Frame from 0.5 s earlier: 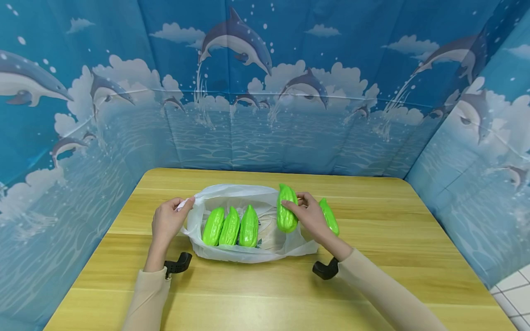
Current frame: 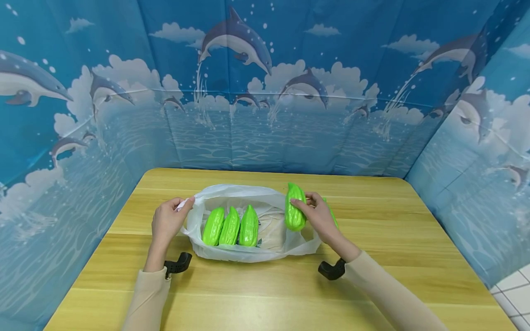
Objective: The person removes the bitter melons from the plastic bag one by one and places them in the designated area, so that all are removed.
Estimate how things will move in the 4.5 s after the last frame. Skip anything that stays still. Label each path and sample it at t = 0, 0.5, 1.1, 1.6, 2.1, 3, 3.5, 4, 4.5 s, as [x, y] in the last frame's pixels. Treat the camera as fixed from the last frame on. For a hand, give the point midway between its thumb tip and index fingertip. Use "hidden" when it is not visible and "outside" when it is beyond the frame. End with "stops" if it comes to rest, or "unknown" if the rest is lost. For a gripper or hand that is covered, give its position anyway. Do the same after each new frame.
green bitter melon: [295, 208] [302, 207] [310, 206] [317, 205] [324, 205] [332, 207] [337, 209] [340, 210] [343, 210]
right hand: [304, 198] [311, 196] [319, 196] [326, 195] [334, 194] [343, 196] [348, 197] [352, 198] [354, 199]

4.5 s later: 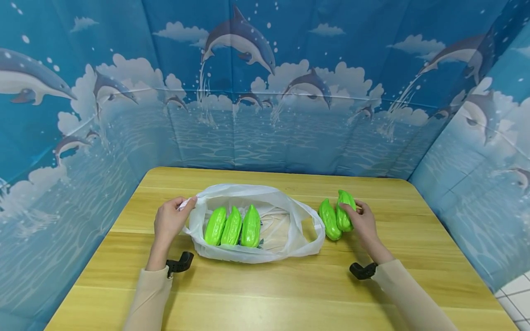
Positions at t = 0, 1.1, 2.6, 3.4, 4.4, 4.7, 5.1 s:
right hand: [357, 200] [362, 204] [360, 209] [358, 211] stops

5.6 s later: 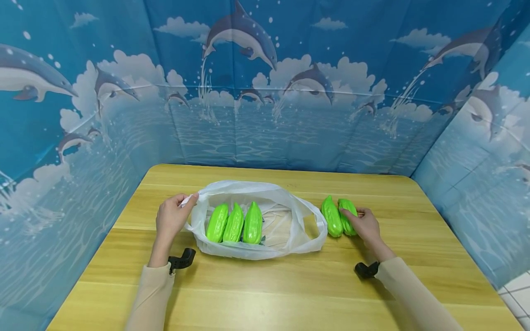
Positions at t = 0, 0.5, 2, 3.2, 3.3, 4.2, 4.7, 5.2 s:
right hand: [358, 209] [359, 208] [359, 197] [330, 192] [329, 193] [302, 204] [293, 207] [285, 207]

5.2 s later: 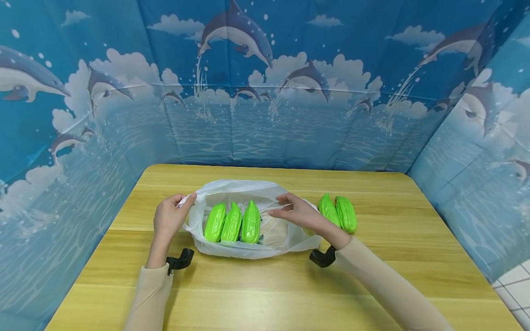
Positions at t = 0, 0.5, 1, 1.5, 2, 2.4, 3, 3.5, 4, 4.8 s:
right hand: [281, 205] [275, 205] [271, 206] [266, 208] [263, 210] [262, 212] stops

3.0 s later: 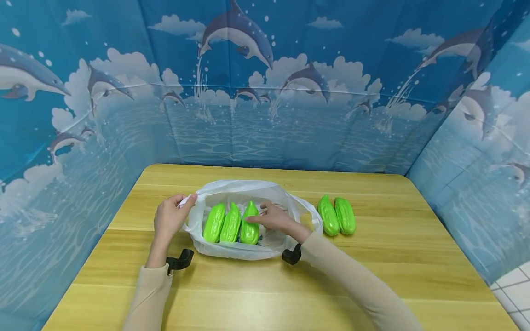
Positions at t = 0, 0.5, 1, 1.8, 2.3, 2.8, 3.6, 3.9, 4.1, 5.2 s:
green bitter melon: [250, 223] [250, 223] [250, 223] [250, 223] [251, 223] [252, 222] [253, 221] [254, 221] [255, 220] [260, 212]

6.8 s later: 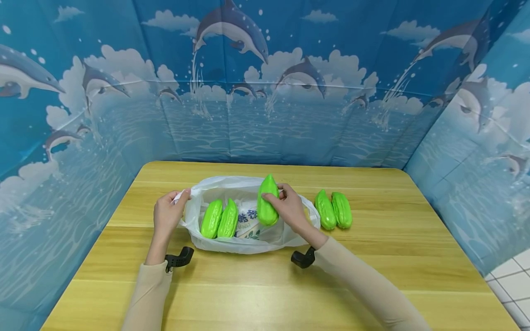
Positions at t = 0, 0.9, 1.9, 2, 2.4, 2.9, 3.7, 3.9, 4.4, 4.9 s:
green bitter melon: [267, 200] [282, 195] [295, 191] [297, 191] [304, 189] [314, 186] [329, 184] [332, 184] [342, 184] [349, 186]
right hand: [276, 190] [289, 187] [304, 182] [306, 182] [313, 179] [324, 176] [340, 174] [344, 174] [355, 173] [362, 176]

